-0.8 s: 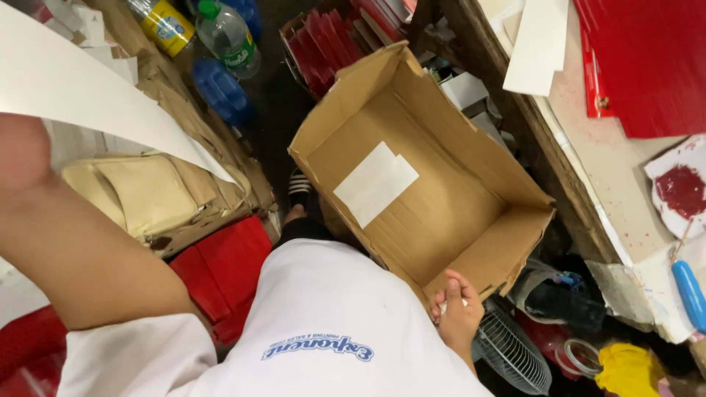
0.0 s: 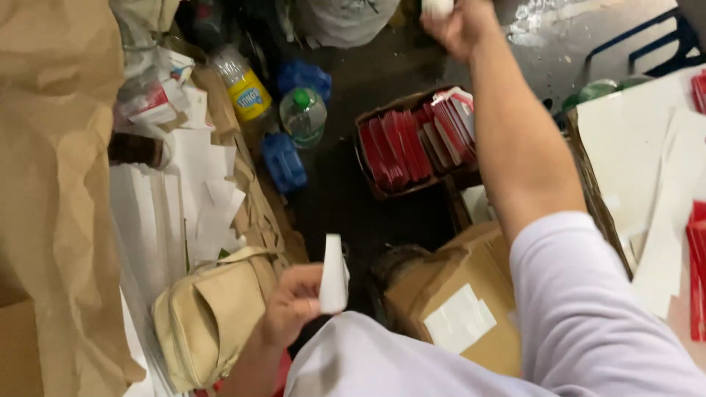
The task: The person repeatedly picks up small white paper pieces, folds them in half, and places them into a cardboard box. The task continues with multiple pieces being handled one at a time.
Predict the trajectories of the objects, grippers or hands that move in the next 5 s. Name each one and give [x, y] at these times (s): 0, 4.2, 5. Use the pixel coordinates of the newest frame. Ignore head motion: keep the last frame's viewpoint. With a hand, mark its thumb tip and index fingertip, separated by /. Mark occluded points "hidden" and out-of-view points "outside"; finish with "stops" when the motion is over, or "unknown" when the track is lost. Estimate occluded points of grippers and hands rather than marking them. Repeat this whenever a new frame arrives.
white paper piece: [333, 273] hidden [471, 338]
right hand: [431, 39]/[427, 47] [447, 359]/[440, 361] [441, 358]/[438, 371]

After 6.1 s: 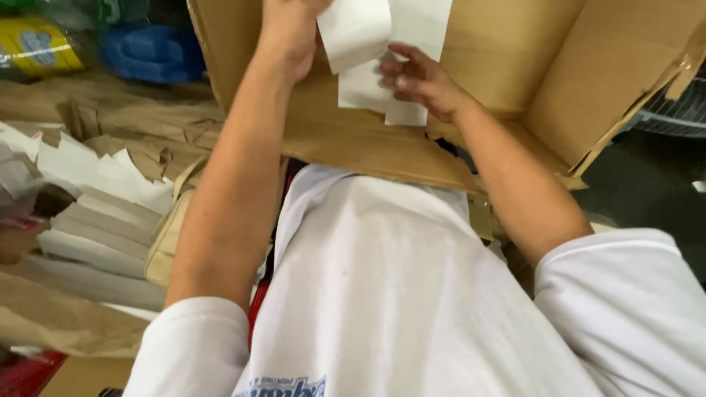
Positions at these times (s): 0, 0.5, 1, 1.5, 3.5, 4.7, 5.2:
white paper piece: hidden [379, 49] [369, 45] [351, 24] stops
long white paper strip: hidden hidden hidden hidden hidden [516, 237] [537, 239]
right hand: [399, 87]/[389, 58] [411, 55]/[414, 53] [409, 37]/outside [395, 18]/[406, 1] outside [537, 217]/[532, 211] [558, 227]/[559, 227]

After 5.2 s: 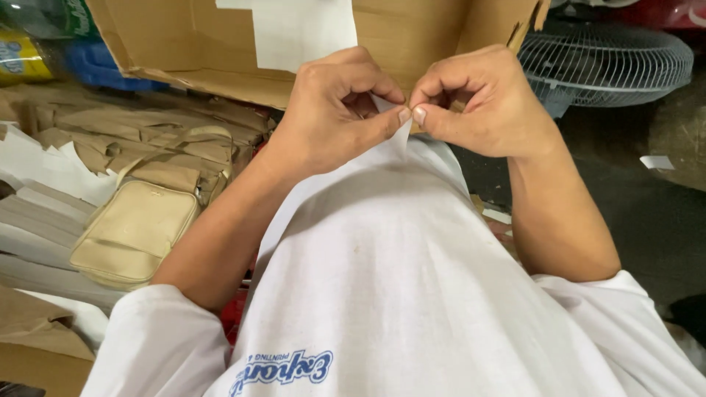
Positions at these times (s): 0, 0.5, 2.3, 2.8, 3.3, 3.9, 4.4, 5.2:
long white paper strip: [397, 124] [396, 137] outside outside [334, 48] [336, 6] [314, 33] [293, 39]
left hand: [403, 110]/[395, 98] [401, 124]/[397, 109] [32, 210]/[32, 216] [217, 107]/[196, 96] [238, 8]/outside [228, 8]/outside [230, 20]/outside [273, 37]/[265, 46]
right hand: [416, 110]/[420, 113] [412, 127]/[414, 128] unknown

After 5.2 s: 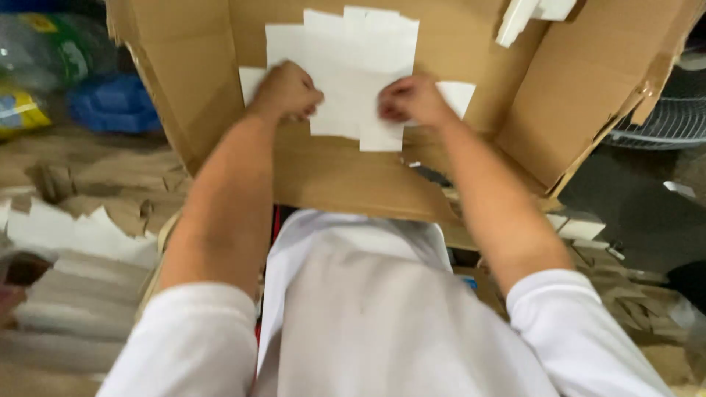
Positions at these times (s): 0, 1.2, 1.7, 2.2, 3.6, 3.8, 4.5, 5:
long white paper strip: hidden hidden hidden [515, 63] outside stops
white paper strip: hidden hidden hidden outside [552, 225] [592, 279] [597, 296] [588, 302]
left hand: [322, 87]/[312, 96] [327, 93]/[310, 67] [323, 171]/[313, 149] [344, 137]/[281, 79] [557, 151]/[561, 150] [626, 260]/[633, 239] [633, 287]/[643, 260] [637, 296]/[639, 271]
right hand: [392, 90]/[387, 90] outside unknown

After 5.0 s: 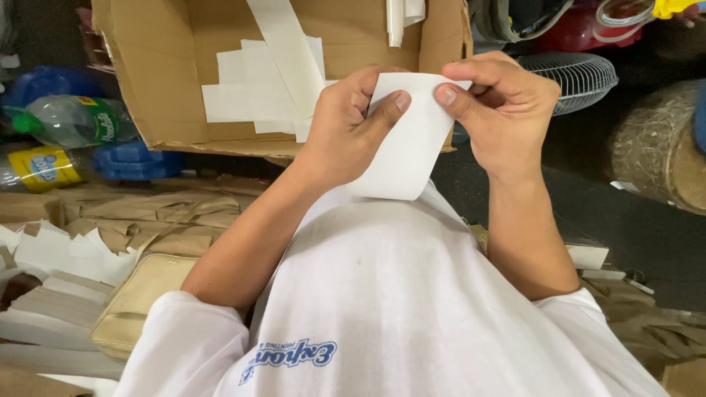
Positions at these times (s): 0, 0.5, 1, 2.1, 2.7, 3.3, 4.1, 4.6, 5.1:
white paper strip: [405, 138] [395, 135] [405, 113] [400, 163] [375, 148] [396, 132] [397, 169] [399, 172] [474, 151]
left hand: [407, 95]/[415, 88] [397, 91]/[408, 84] [389, 70]/[396, 61] [404, 143]/[394, 137] [348, 153]/[338, 148] [365, 135]/[379, 95] [397, 121]/[392, 128] [355, 127]/[354, 120] [313, 78]/[308, 80]
right hand: [441, 91]/[452, 71] [433, 86]/[443, 70] [400, 112]/[413, 70] [402, 146]/[417, 144] [499, 137]/[507, 139] [403, 128]/[404, 119] [409, 123]/[411, 127] [434, 152]/[435, 146] [506, 147]/[501, 151]

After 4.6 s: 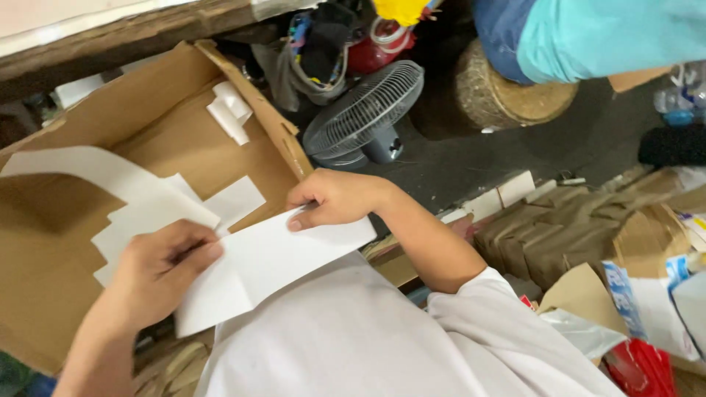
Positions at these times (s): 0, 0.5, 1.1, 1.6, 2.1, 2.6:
white paper strip: [276, 259] [343, 190] [245, 220] [276, 233] [262, 275] [262, 274]
white paper piece: hidden [185, 261] [151, 196] stops
left hand: [214, 250]/[213, 243] [166, 227]/[165, 229] [282, 225]/[282, 186] [260, 240]/[259, 222] [267, 265]/[246, 267] [272, 267]/[250, 269]
right hand: [290, 228]/[293, 220] [363, 174]/[363, 178] [291, 217]/[291, 205] [285, 227]/[284, 213] [285, 253]/[284, 250] [287, 256]/[289, 254]

